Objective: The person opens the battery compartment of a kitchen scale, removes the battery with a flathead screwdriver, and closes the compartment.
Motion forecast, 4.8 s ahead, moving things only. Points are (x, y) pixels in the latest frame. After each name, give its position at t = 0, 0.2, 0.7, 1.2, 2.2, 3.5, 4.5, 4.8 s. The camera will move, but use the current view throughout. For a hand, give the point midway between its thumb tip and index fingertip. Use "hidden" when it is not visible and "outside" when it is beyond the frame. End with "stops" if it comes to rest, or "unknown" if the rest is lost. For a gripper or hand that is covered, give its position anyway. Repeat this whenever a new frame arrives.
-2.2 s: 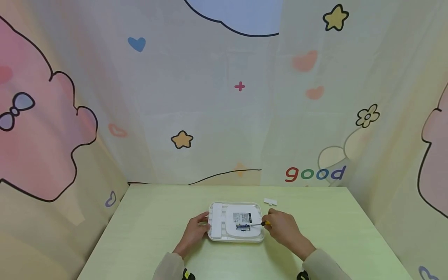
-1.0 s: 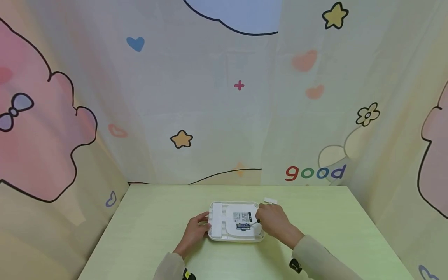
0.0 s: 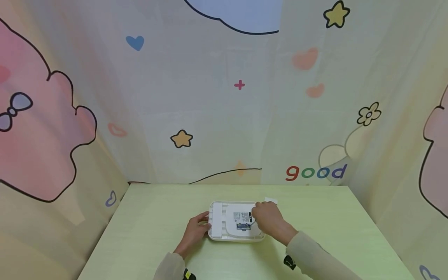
yellow-handled flathead screwdriver: (254, 221) (257, 220) (262, 221) (267, 224) stops
right hand: (258, 213) (260, 214) (261, 217) (263, 218) stops

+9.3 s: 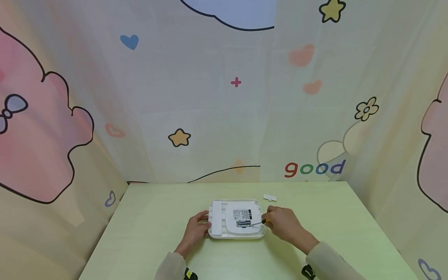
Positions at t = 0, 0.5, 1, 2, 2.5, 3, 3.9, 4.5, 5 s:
yellow-handled flathead screwdriver: (266, 221) (263, 222) (257, 221) (258, 221) (264, 223) (267, 226) (264, 222) stops

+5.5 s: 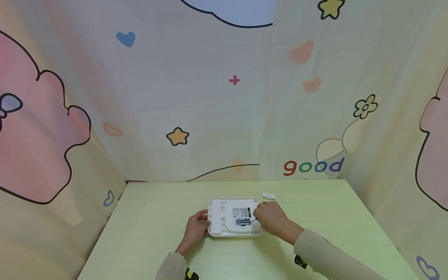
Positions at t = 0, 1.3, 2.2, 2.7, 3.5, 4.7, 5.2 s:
yellow-handled flathead screwdriver: (256, 219) (262, 221) (268, 225) (269, 226) (275, 225) (297, 224) (298, 227)
right hand: (261, 213) (263, 216) (264, 220) (264, 220) (269, 219) (291, 219) (292, 221)

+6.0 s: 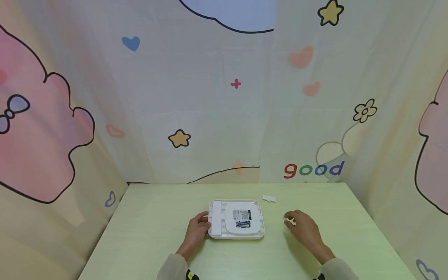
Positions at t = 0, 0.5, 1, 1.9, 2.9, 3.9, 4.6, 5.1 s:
right hand: (283, 215) (270, 213) (260, 214) (253, 215) stops

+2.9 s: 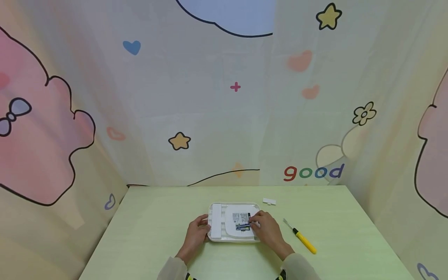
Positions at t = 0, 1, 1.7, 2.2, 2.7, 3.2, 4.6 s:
small blue battery: (243, 226) (243, 226) (243, 226) (245, 224) (253, 216) (264, 210) (284, 206)
right hand: (251, 218) (250, 219) (248, 219) (251, 217) (257, 211) (267, 206) (285, 204)

